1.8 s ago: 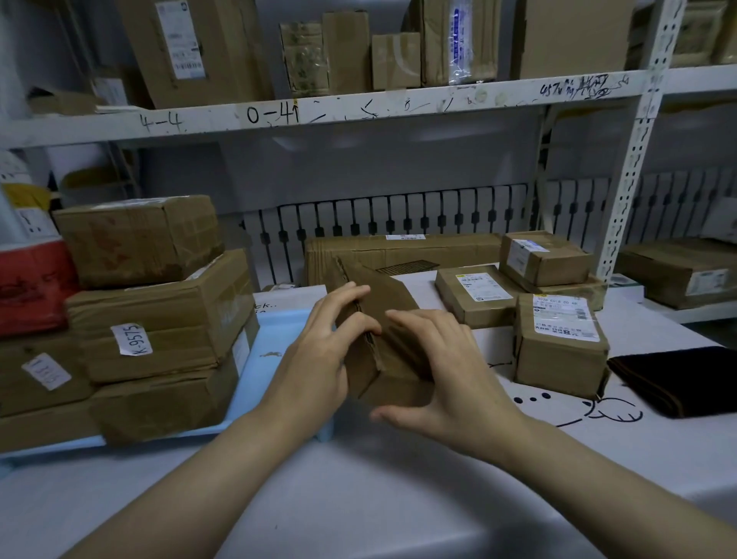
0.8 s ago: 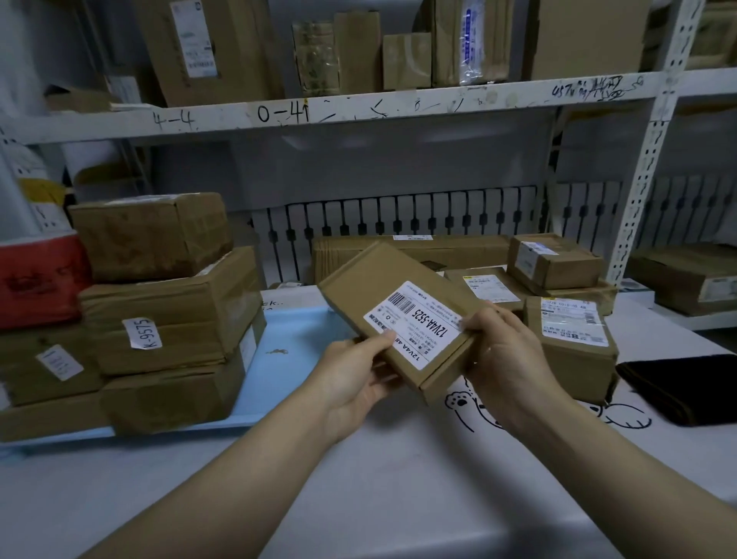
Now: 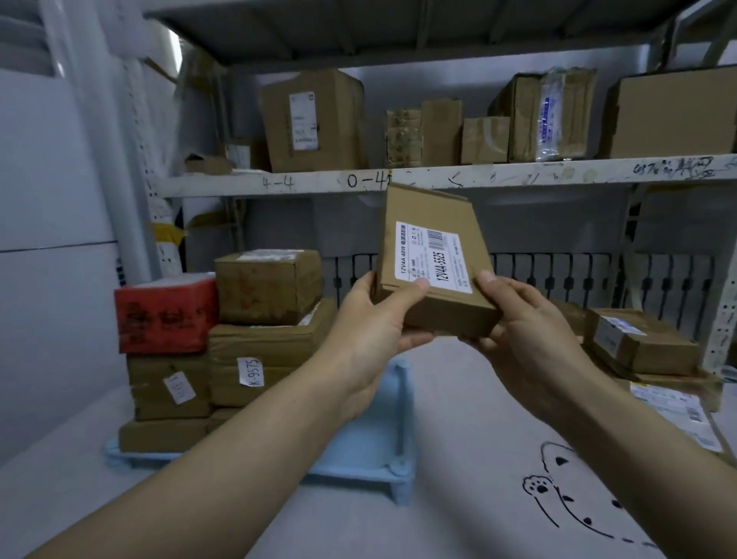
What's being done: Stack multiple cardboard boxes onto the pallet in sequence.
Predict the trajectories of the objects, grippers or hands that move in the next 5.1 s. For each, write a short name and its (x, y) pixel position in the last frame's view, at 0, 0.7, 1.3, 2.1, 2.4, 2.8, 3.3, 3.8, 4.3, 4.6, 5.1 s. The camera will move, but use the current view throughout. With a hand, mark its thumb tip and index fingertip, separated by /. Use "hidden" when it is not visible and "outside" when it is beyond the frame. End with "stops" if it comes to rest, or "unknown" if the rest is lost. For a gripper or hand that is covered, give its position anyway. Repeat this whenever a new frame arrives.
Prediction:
flat cardboard box with barcode label: (435, 260) (147, 224) (165, 265) (217, 274) stops
flat cardboard box with yellow-marked label and side sticker: (570, 371) (570, 371) (570, 371) (570, 371) (570, 371) (570, 371) (576, 370) (564, 365) (519, 376) (517, 395) (508, 413)
left hand: (425, 284)/(411, 268) (77, 214)/(101, 223) (116, 234)/(130, 259) (279, 263)/(269, 245) (460, 385)/(462, 374) (518, 434)/(513, 425) (555, 379)/(559, 385) (572, 379)/(559, 374) (501, 406)/(499, 398) (480, 432)/(486, 426) (460, 416)/(465, 411)
right hand: (483, 275)/(479, 277) (193, 222)/(193, 226) (190, 256)/(202, 251) (341, 315)/(311, 316) (520, 404)/(489, 399) (600, 408)/(580, 403) (599, 404)/(600, 396) (596, 396)/(599, 388) (561, 375)/(570, 361) (554, 403)/(544, 417) (553, 425)/(540, 422)

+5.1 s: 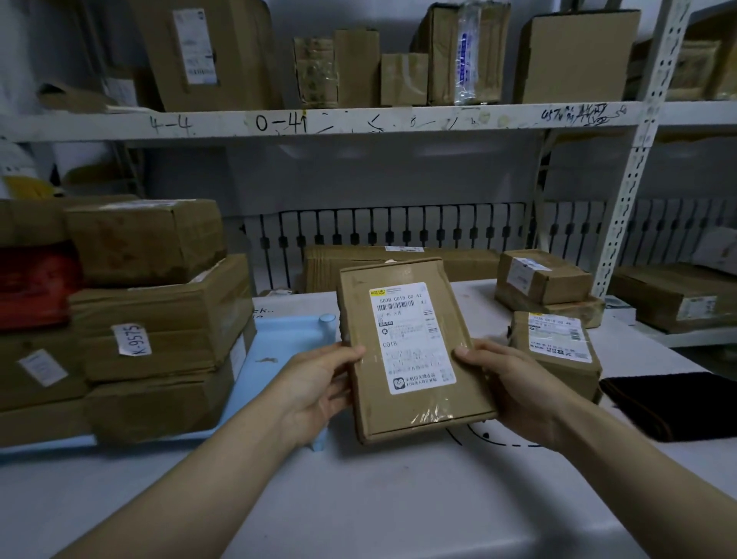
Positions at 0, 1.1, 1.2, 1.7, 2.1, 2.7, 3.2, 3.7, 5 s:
flat cardboard box with yellow-marked label and side sticker: (412, 348) (416, 340) (413, 338) (396, 317) (409, 323) (415, 332) (424, 310) (426, 320) (400, 306)
left hand: (367, 356)/(372, 351) (366, 375)/(363, 337) (365, 372)/(362, 334) (360, 346)/(364, 333) (363, 331)/(329, 313) (405, 321)/(410, 269) (390, 317)/(390, 287) (373, 325)/(373, 296) (385, 322)/(383, 326)
right hand: (452, 354)/(442, 353) (467, 385)/(452, 351) (460, 382)/(449, 350) (451, 368)/(449, 348) (453, 340)/(471, 321) (442, 345)/(458, 320) (455, 337)/(496, 276) (463, 347)/(474, 309) (439, 336)/(451, 319)

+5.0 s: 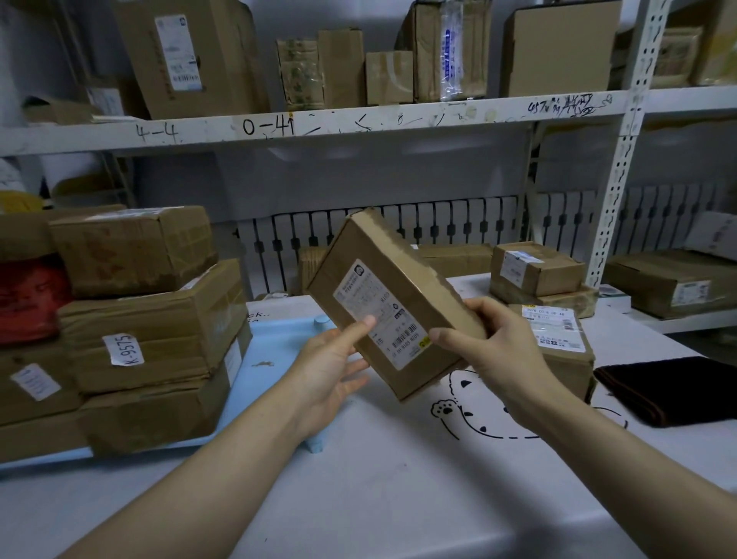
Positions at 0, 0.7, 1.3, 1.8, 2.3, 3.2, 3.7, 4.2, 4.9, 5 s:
flat cardboard box with yellow-marked label and side sticker: (391, 304) (393, 304) (383, 306) (376, 307) (375, 316) (408, 330) (386, 259) (187, 140) outside outside
left hand: (377, 321)/(375, 325) (366, 356)/(370, 337) (396, 304)/(395, 309) (376, 343)/(374, 324) (374, 345)/(375, 327) (372, 342)/(386, 354) (353, 262)/(365, 255) (93, 97)/(123, 117) outside outside
right hand: (431, 333)/(442, 315) (450, 313)/(450, 308) (426, 360)/(424, 314) (399, 381)/(404, 359) (398, 378)/(408, 341) (454, 335)/(444, 342) (450, 248)/(434, 261) (300, 108)/(284, 144) (21, 85)/(17, 155) (22, 91)/(47, 169)

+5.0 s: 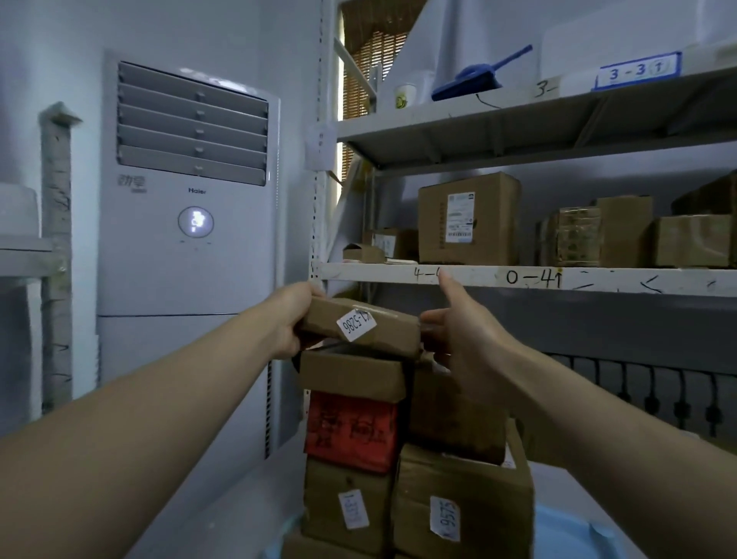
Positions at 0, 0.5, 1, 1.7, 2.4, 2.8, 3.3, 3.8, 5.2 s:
flat cardboard box with yellow-marked label and side sticker: (359, 326) (367, 336) (476, 369) stops
left hand: (329, 301)/(329, 307) (307, 296)/(321, 315) outside outside outside outside outside outside outside
right hand: (437, 273)/(413, 321) (454, 284)/(439, 323) outside outside outside outside outside outside outside

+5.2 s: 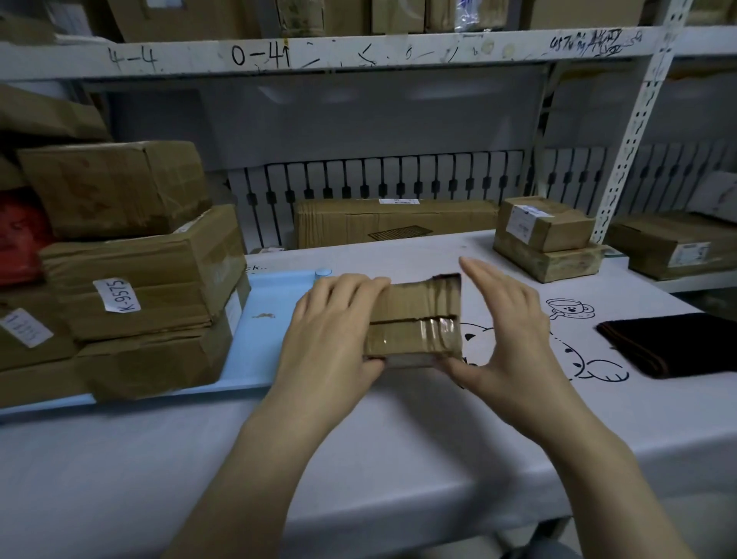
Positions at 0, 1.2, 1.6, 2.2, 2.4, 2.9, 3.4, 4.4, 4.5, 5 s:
small thick taped cardboard box with large label: (409, 320) (411, 310) (395, 317) (403, 315) (416, 312) (421, 318) (389, 310) (393, 337) stops
left hand: (384, 358)/(389, 280) (421, 350)/(347, 288) (397, 326)/(349, 301) (371, 314)/(368, 302) (430, 358)/(325, 280) (433, 381)/(363, 278) (429, 381)/(348, 296) (344, 325)/(394, 319) (344, 327)/(396, 321) (350, 328)/(403, 329)
right hand: (434, 359)/(457, 261) (427, 362)/(447, 280) (413, 371)/(439, 271) (438, 371)/(459, 286) (438, 356)/(470, 274) (427, 356)/(456, 273) (458, 350)/(444, 308) (449, 340)/(442, 307) (438, 348)/(449, 301) (425, 362)/(452, 296)

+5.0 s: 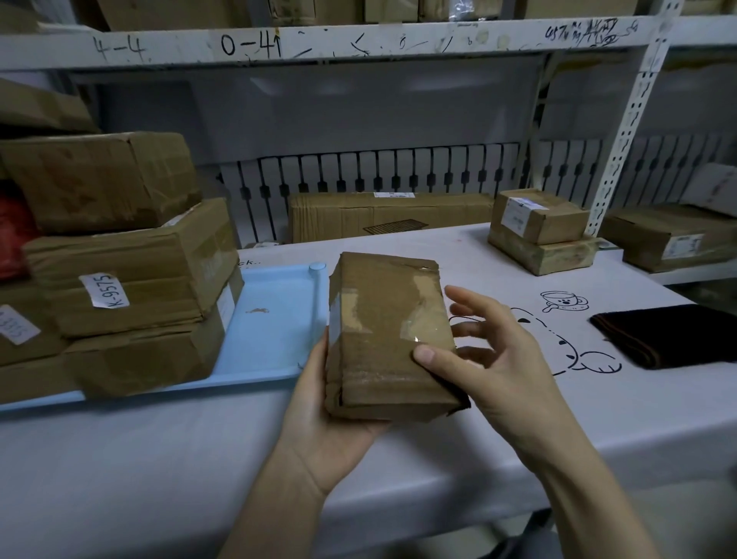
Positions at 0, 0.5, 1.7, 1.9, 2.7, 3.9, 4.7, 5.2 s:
small thick taped cardboard box with large label: (389, 335) (410, 323) (250, 28) outside outside outside outside hidden
left hand: (343, 322)/(396, 323) (389, 313)/(385, 293) (246, 64)/(285, 93) outside outside outside (191, 104)/(179, 46) (440, 266)/(439, 252)
right hand: (417, 355)/(445, 288) (431, 342)/(432, 312) (377, 62)/(329, 96) outside/(207, 16) (92, 11)/(142, 91) (76, 83)/(110, 31) (213, 148)/(257, 125) (495, 248)/(524, 237)

